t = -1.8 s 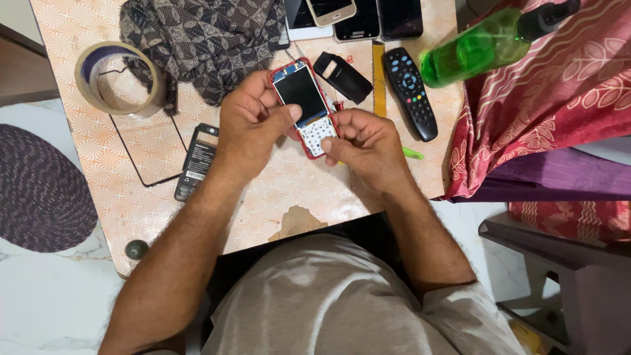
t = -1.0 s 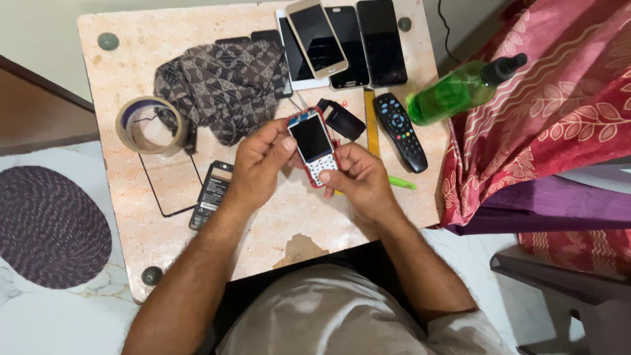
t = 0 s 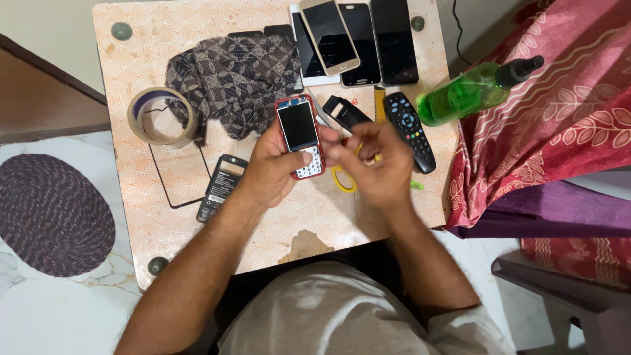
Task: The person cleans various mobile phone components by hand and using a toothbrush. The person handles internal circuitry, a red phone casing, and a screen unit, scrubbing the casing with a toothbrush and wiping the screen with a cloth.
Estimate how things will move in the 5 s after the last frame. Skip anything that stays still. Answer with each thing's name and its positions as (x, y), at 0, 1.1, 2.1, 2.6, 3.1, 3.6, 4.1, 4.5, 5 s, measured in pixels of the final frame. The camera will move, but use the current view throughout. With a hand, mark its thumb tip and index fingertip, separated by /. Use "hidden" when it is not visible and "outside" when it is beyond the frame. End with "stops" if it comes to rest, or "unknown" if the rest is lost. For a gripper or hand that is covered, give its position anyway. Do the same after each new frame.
red keypad phone with exposed screen: (300, 137) (312, 154) (307, 148) (307, 148) (307, 146) (308, 146) (312, 148) (309, 149) (304, 151)
green spray bottle: (470, 93) (470, 93) (447, 210) (380, 178) (366, 184) (371, 179) (513, 86) (481, 100) (481, 100)
left hand: (313, 156)/(315, 115) (317, 163)/(330, 127) (306, 157)/(325, 123) (302, 157)/(323, 118) (304, 155)/(323, 117) (304, 155)/(323, 117) (308, 157)/(332, 127) (300, 158)/(328, 123) (296, 158)/(325, 125)
right hand: (331, 153)/(357, 144) (403, 127)/(416, 120) (482, 200)/(432, 97) (362, 187)/(384, 130) (350, 185)/(356, 130) (355, 179)/(368, 130) (492, 75)/(601, 49) (470, 93)/(561, 74) (322, 210)/(309, 142)

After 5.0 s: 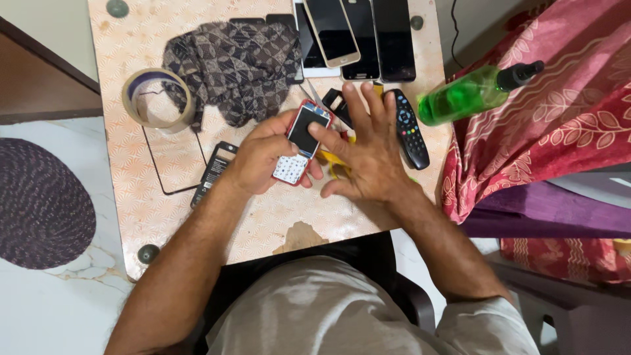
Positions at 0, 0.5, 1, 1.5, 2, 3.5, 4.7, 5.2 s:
red keypad phone with exposed screen: (303, 143) (304, 148) (242, 101) (210, 91) (256, 108) (274, 122) (292, 136) (289, 128)
dark patterned cloth: (234, 70) (234, 70) (234, 70) (311, 15) (287, 143) (303, 159) (309, 137) (314, 159)
left hand: (294, 149)/(324, 118) (296, 153)/(324, 122) (237, 114)/(253, 67) (210, 104)/(214, 51) (245, 114)/(261, 70) (267, 128)/(295, 89) (284, 135)/(309, 118) (278, 134)/(306, 104)
right hand: (318, 201)/(308, 134) (313, 189)/(310, 121) (293, 85)/(285, 52) outside (261, 100)/(242, 90) (308, 148)/(291, 111) (321, 148)/(296, 114) (327, 149)/(301, 119)

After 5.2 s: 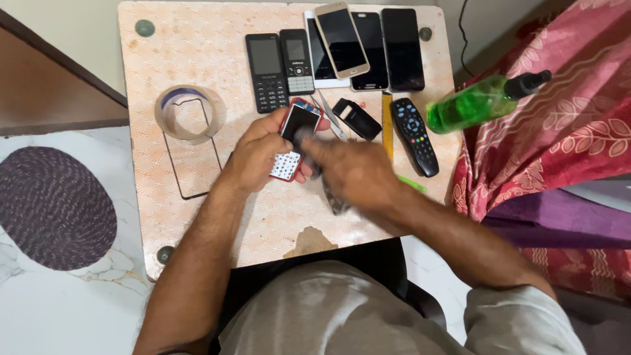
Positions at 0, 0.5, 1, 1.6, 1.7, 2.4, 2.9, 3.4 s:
dark patterned cloth: (320, 170) (325, 152) (314, 155) (321, 153) (315, 162) (314, 148) stops
right hand: (333, 160)/(307, 131) (330, 162)/(310, 128) (331, 162)/(310, 130) (335, 159)/(313, 128) (333, 166)/(306, 139) (329, 169)/(302, 147) (327, 172)/(302, 151) (327, 173)/(302, 152)

